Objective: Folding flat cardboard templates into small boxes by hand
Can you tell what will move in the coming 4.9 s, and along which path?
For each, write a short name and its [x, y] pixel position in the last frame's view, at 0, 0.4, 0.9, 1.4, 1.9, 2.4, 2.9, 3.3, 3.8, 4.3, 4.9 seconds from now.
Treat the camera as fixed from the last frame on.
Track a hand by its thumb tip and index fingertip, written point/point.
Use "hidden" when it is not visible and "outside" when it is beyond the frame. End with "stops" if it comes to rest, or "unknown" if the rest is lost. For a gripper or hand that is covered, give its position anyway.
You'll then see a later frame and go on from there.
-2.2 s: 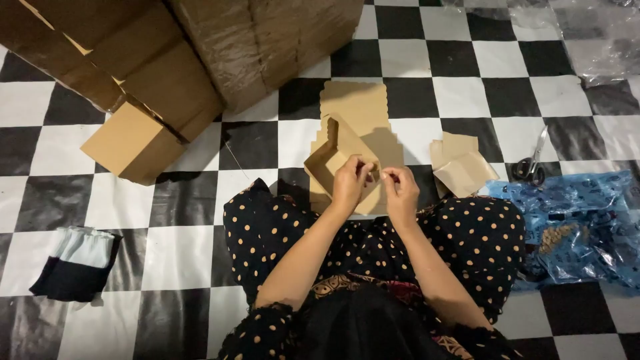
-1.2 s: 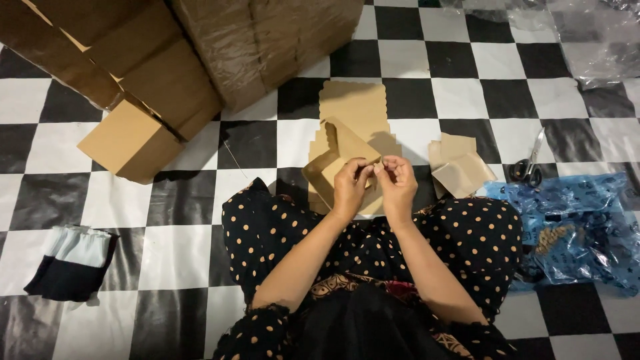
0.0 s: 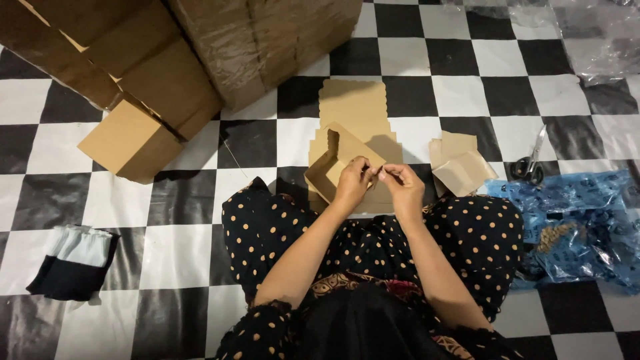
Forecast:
brown folding cardboard box: [338, 160] [337, 163] [346, 161] [351, 162] [374, 194] [376, 130] [363, 146] [361, 145] [354, 137] [356, 149] [355, 149]
left hand: [377, 169]/[370, 169] [377, 170]/[372, 172] [376, 174]/[374, 177] [382, 177]/[378, 176] [351, 165]/[348, 168] [365, 179]/[361, 166] [364, 179]/[361, 183] [368, 182]/[366, 186] [365, 186]/[363, 187] stops
right hand: [377, 176]/[383, 169] [382, 176]/[386, 173] [377, 179]/[386, 171] [373, 177]/[390, 157] [419, 187]/[414, 179] [386, 172]/[386, 169] [382, 191]/[380, 183] [382, 191]/[392, 173] [379, 185]/[378, 175] [373, 192]/[376, 180] [373, 190]/[379, 178]

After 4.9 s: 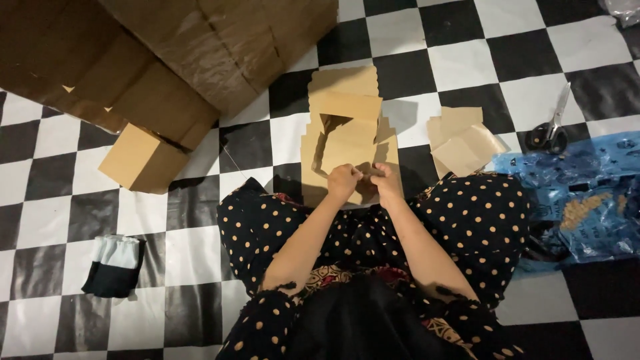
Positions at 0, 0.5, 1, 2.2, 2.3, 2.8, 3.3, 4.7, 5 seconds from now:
brown folding cardboard box: [346, 136] [340, 143] [340, 141] [335, 143] [335, 144] [336, 149] [339, 148] [350, 184] [361, 173]
left hand: [359, 176]/[356, 177] [360, 174]/[357, 174] [358, 176]/[357, 167] [362, 181]/[364, 170] [363, 182]/[363, 170] [365, 187]/[359, 175] [361, 185]/[364, 173] [293, 132]/[312, 135] [306, 141]/[321, 132]
right hand: [370, 175]/[377, 162] [370, 175]/[375, 163] [363, 176]/[371, 164] [370, 176]/[373, 168] [370, 179]/[371, 171] [370, 184]/[369, 175] [370, 183]/[370, 170] [403, 145]/[390, 147] [419, 137]/[409, 139]

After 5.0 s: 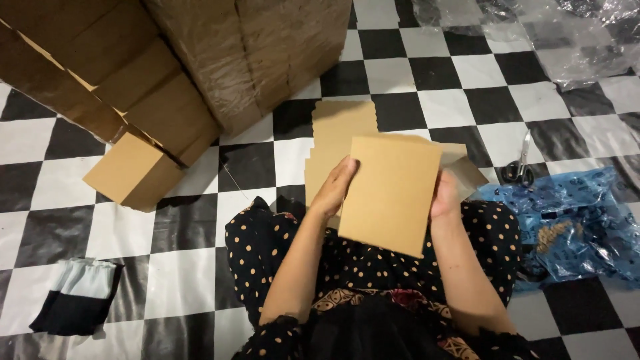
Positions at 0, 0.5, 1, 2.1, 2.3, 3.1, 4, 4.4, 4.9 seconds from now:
brown folding cardboard box: [390, 194] [352, 132] [374, 134] [393, 143] [399, 143] [373, 165] [364, 165] [389, 154] [345, 150]
left hand: [355, 160]/[358, 154] [355, 163]/[346, 153] [371, 188]/[364, 167] [370, 188]/[368, 170] [366, 188]/[369, 177] [340, 216]/[351, 196] [334, 217]/[345, 192] [339, 207]/[342, 191] [352, 174]/[340, 178]
right hand: [436, 166]/[428, 167] [437, 158]/[439, 149] [393, 180]/[403, 161] [516, 193]/[518, 192] [580, 217]/[576, 210] [407, 183]/[412, 164] [399, 180]/[400, 174] [407, 170]/[410, 172] [506, 190]/[509, 185]

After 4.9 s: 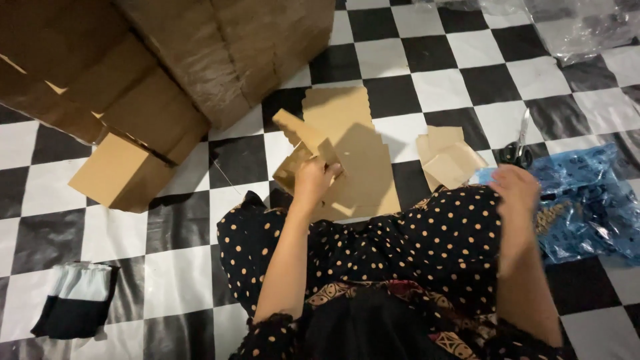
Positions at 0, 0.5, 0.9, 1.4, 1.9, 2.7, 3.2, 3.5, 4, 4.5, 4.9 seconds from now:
brown folding cardboard box: [305, 152] [361, 150] [362, 157] [359, 157] [354, 147] [354, 147] [354, 147] [376, 154] [386, 142] [379, 142] [384, 139]
folded beige paper liner: [455, 165] [455, 165] [459, 157] [432, 158] [400, 171] [372, 157] [354, 167] [359, 170] [363, 169] [356, 169] [358, 168]
stack of beige paper sheets: [441, 139] [441, 139] [441, 139] [439, 144] [443, 160] stops
left hand: [340, 167]/[328, 172] [352, 166]/[359, 148] [327, 171]/[323, 164] [330, 179]/[327, 161] [357, 159]/[366, 163] [336, 163]/[337, 158] [323, 166]/[326, 164] [329, 170]/[332, 172] [331, 169]/[333, 174] [331, 171]/[332, 174] [326, 168]/[334, 172]
right hand: [503, 172]/[507, 166] [530, 177]/[529, 170] [437, 187]/[438, 184] [443, 161]/[452, 147] [411, 182]/[405, 184] [390, 173]/[396, 162] [376, 169]/[373, 167] [372, 171]/[372, 175] [373, 169]/[370, 173] [358, 180]/[354, 177] [355, 172]/[354, 171]

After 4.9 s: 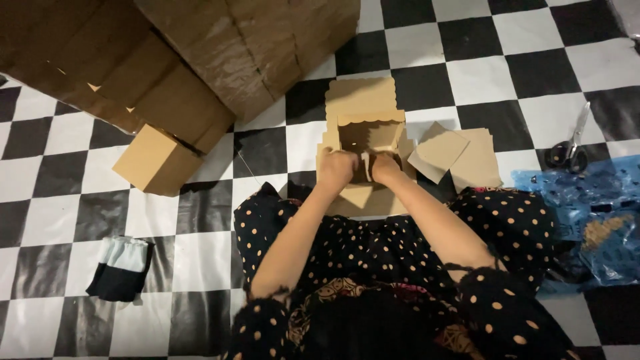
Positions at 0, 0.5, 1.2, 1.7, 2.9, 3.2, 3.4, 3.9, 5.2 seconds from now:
brown folding cardboard box: [370, 148] [366, 148] [362, 155] [364, 168] [374, 184] [371, 180] [369, 179] [371, 172] [378, 191]
left hand: [343, 162]/[351, 167] [338, 170]/[336, 154] [338, 151]/[336, 138] [329, 162]/[343, 143] [348, 183]/[338, 182] [344, 177]/[332, 180] [346, 176]/[332, 178] [350, 176]/[343, 162] [351, 180]/[338, 155]
right hand: [375, 166]/[375, 165] [363, 169]/[364, 162] [384, 148]/[398, 136] [407, 162]/[389, 143] [392, 186]/[404, 174] [390, 187]/[399, 173] [389, 186]/[401, 170] [394, 177]/[399, 165] [416, 162]/[421, 150]

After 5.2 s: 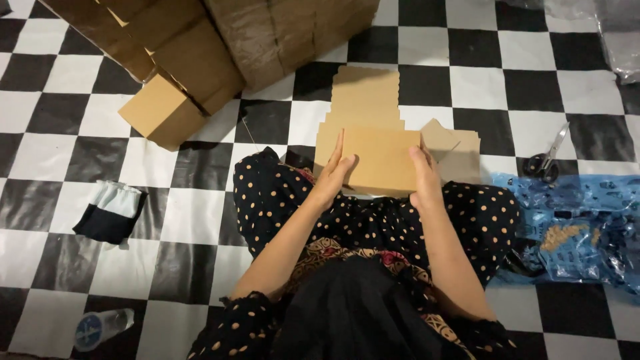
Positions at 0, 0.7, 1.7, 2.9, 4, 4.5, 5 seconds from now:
brown folding cardboard box: [380, 160] [375, 157] [129, 112] [143, 97] stops
beige paper sheet: [439, 141] [439, 141] [439, 141] [438, 140] [464, 136] [470, 133] [464, 126]
left hand: [354, 152]/[344, 129] [365, 162]/[350, 128] [116, 138]/[98, 136] [384, 342]/[385, 346] [460, 255]/[475, 247] [333, 168]/[319, 156] [325, 152]/[324, 149]
right hand: [414, 147]/[419, 140] [399, 154]/[409, 136] [467, 167]/[468, 156] [435, 164]/[453, 152] [468, 160]/[488, 148] [473, 147]/[495, 133] [418, 165]/[422, 161]

